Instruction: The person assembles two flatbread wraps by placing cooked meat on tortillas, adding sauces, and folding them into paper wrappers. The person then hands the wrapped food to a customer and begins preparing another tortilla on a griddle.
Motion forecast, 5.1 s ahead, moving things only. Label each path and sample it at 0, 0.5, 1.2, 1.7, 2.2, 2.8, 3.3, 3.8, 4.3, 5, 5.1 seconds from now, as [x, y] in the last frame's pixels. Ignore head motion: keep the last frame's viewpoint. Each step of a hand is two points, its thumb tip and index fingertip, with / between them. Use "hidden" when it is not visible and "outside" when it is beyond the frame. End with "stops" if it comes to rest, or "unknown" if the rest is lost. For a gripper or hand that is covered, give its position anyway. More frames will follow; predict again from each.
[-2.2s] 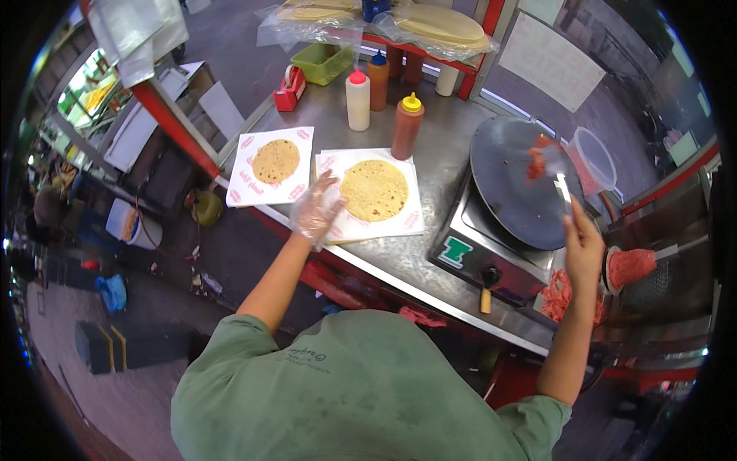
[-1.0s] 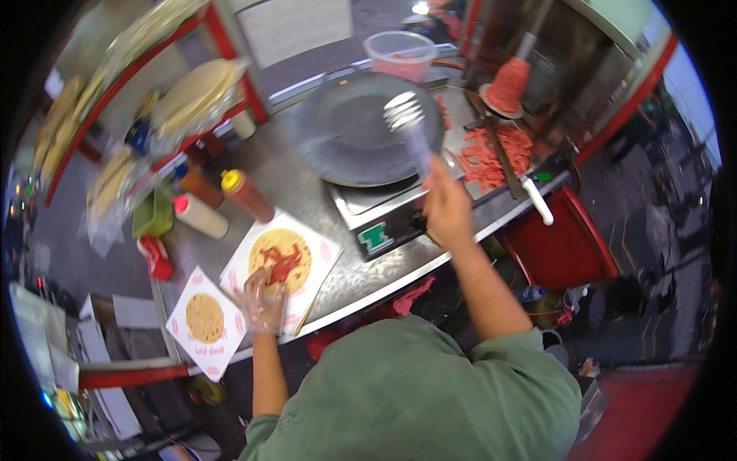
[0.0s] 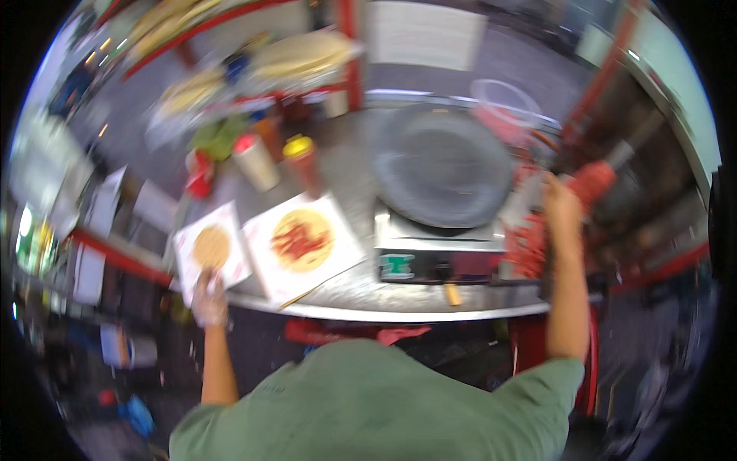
metal tongs: [544, 175] [222, 238] [237, 245] [367, 171] [330, 247] [519, 192] [536, 180] [339, 242] [335, 253] [514, 188] [513, 187]
portion of red meat strips: [364, 210] [215, 246] stops
left hand: [218, 279]/[209, 271] [234, 263]/[210, 228] [214, 242]/[215, 241] [220, 249]/[213, 243] [294, 252]/[291, 242] [303, 258]/[304, 251] [255, 270]/[251, 262] [311, 278]/[313, 262] [299, 263]/[299, 253] [306, 257]/[302, 246] [298, 256]/[295, 245]
right hand: [548, 188]/[549, 179] [259, 251]/[247, 240] [261, 260]/[264, 246] [384, 206]/[408, 194] [346, 274]/[355, 258] [514, 210]/[516, 199] [532, 194]/[532, 197] [351, 274]/[358, 265] [343, 282]/[358, 264] [507, 202]/[513, 204] [510, 200]/[515, 199]

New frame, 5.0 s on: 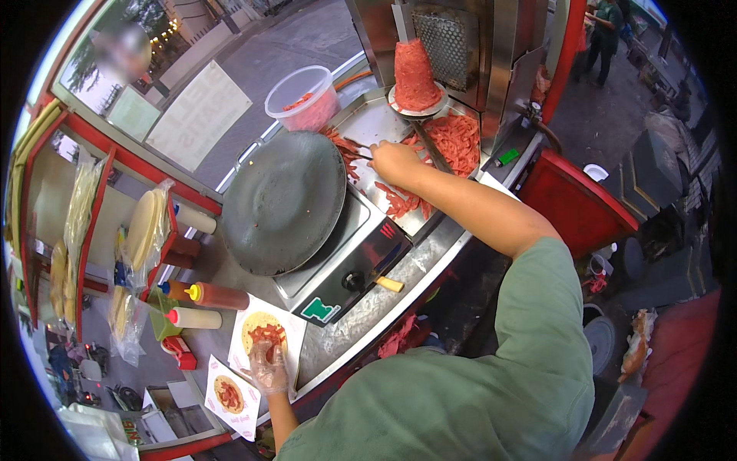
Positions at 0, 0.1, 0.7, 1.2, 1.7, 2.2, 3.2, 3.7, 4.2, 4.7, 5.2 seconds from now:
metal tongs: [359, 151] [358, 150] [286, 179] [290, 351] [352, 171] [312, 206] hidden hidden hidden hidden hidden
red sauce bottle with yellow cap: [219, 296] [219, 296] [219, 296] [219, 296] [219, 296] [218, 284] [261, 305] [209, 365] [188, 346] stops
white sauce bottle with red cap: [195, 318] [195, 318] [195, 318] [195, 318] [195, 318] [195, 318] [195, 318] [195, 318] [195, 318] [241, 360] [258, 326]
left hand: [281, 350]/[272, 346] [277, 354]/[268, 349] [281, 367]/[267, 356] [293, 363]/[291, 356] [291, 362]/[279, 351] [224, 272]/[205, 267] [283, 428]/[276, 414] [263, 421]/[271, 410] [188, 338]/[171, 334] [275, 398]/[253, 384] [323, 420]/[322, 414]
right hand: [371, 163]/[380, 157] [371, 159]/[377, 153] [333, 183]/[325, 164] [319, 365]/[320, 350] [390, 201]/[400, 180] [298, 243]/[295, 218] [249, 314]/[251, 298] [204, 377]/[202, 364] [215, 332]/[210, 299] [228, 358]/[232, 333] [255, 331]/[251, 308]

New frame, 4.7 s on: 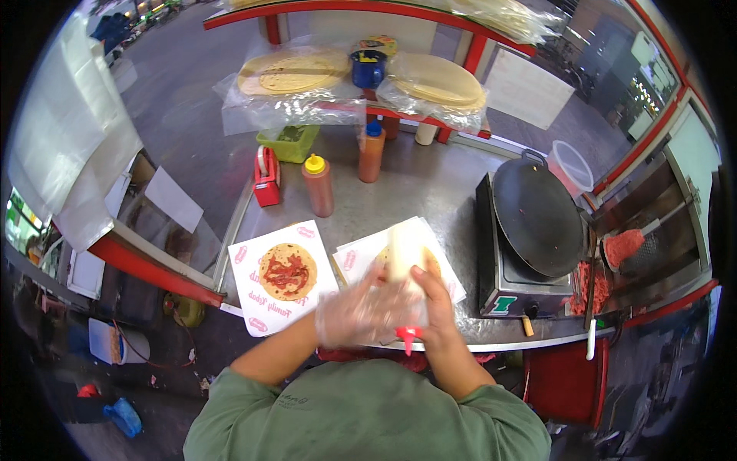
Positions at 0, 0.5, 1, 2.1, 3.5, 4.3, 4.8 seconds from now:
white sauce bottle with red cap: [405, 277] [470, 272] [467, 267] [457, 256] [326, 233] [325, 209] [311, 218]
left hand: [389, 335]/[415, 313] [324, 367]/[319, 359] [299, 368]/[296, 363] [284, 364]/[281, 364] [292, 350]/[292, 350] [274, 364]/[279, 359] [272, 366]/[282, 366]
right hand: [414, 268]/[413, 244] [463, 273]/[475, 254] [459, 262]/[471, 251] [440, 253]/[452, 243] [315, 238]/[323, 224] [310, 213]/[320, 198] [295, 226]/[303, 216]

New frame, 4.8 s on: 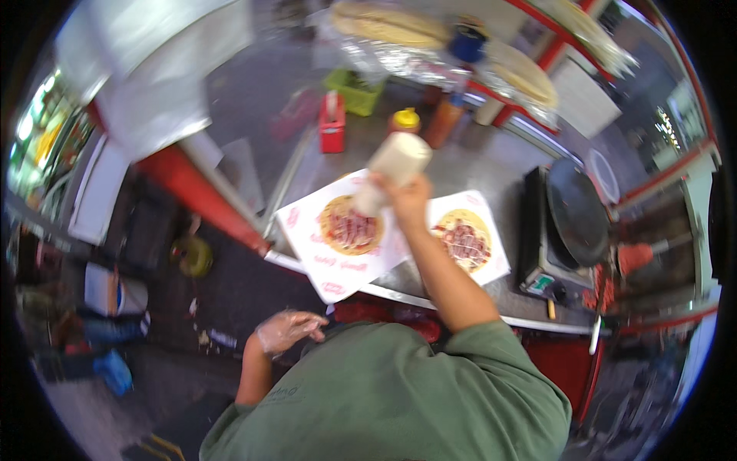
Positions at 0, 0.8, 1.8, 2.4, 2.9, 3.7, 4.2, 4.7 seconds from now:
large tortilla: [462, 241] [462, 241] [462, 241] [462, 241] [462, 241] [463, 231] [469, 238] [457, 264]
printed paper wrapper: [457, 244] [457, 244] [457, 244] [457, 244] [457, 244] [447, 241] [451, 248] [437, 287]
white sauce bottle with red cap: [391, 171] [367, 193] [342, 131] [359, 129] stops
left hand: [316, 325]/[323, 325] [347, 293]/[355, 294] [362, 125]/[339, 99] [404, 241]/[399, 227] [422, 234]/[418, 237] [437, 227]/[430, 221] [447, 246]/[452, 234] [438, 282]/[450, 267]
right hand: [374, 176]/[380, 168] [360, 194]/[372, 175] [418, 189]/[417, 181] [448, 307]/[440, 305] [482, 210]/[478, 207] [464, 197]/[464, 190] [470, 218]/[477, 212] [447, 291]/[452, 275]

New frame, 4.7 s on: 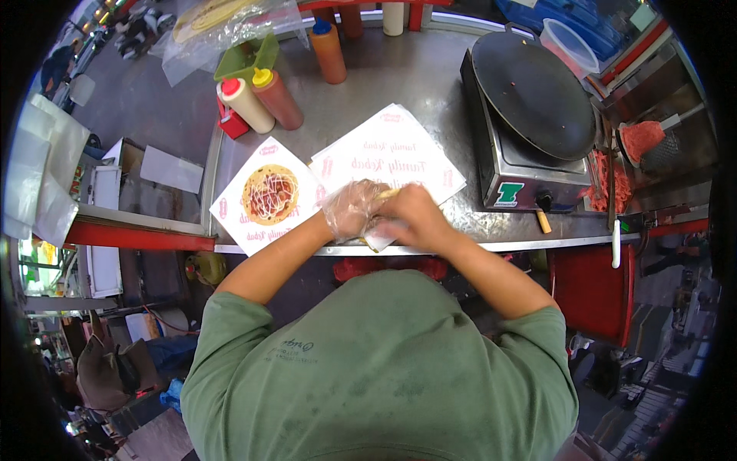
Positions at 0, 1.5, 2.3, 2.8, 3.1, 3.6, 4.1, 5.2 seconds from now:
printed paper wrapper: [380, 228] [385, 196] [382, 179] [375, 178] [357, 173] [375, 205] [380, 194] [380, 174]
left hand: [385, 222]/[393, 201] [377, 187]/[372, 186] [386, 163]/[374, 169] [374, 186]/[367, 168] [336, 178]/[332, 178] [366, 227]/[359, 204] [366, 201]/[364, 189] [387, 188]/[383, 169]
right hand: [384, 231]/[383, 212] [394, 186]/[393, 184] [396, 175]/[393, 171] [391, 184]/[392, 179] [389, 183]/[387, 175] [392, 220]/[386, 197] [400, 201]/[392, 188] [387, 169]/[383, 161]

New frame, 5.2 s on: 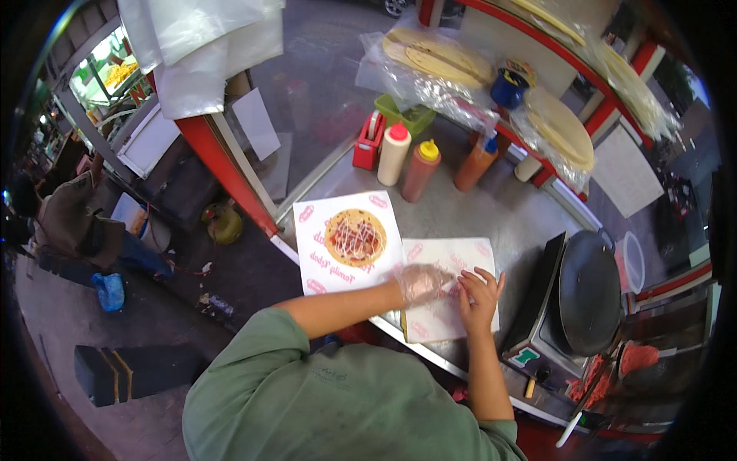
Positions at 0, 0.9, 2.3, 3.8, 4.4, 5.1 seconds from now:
printed paper wrapper: [447, 286] hidden [461, 299] [464, 274] [451, 276] [450, 271]
left hand: [441, 297]/[447, 281] [437, 300]/[446, 285] [453, 316]/[473, 285] [434, 308]/[436, 299] [429, 312]/[430, 302] [425, 295]/[416, 292]
right hand: [457, 287]/[459, 280] [380, 140]/[377, 145] [440, 312]/[452, 284] [368, 178]/[376, 166] [323, 204]/[323, 202] [443, 281]/[462, 257]

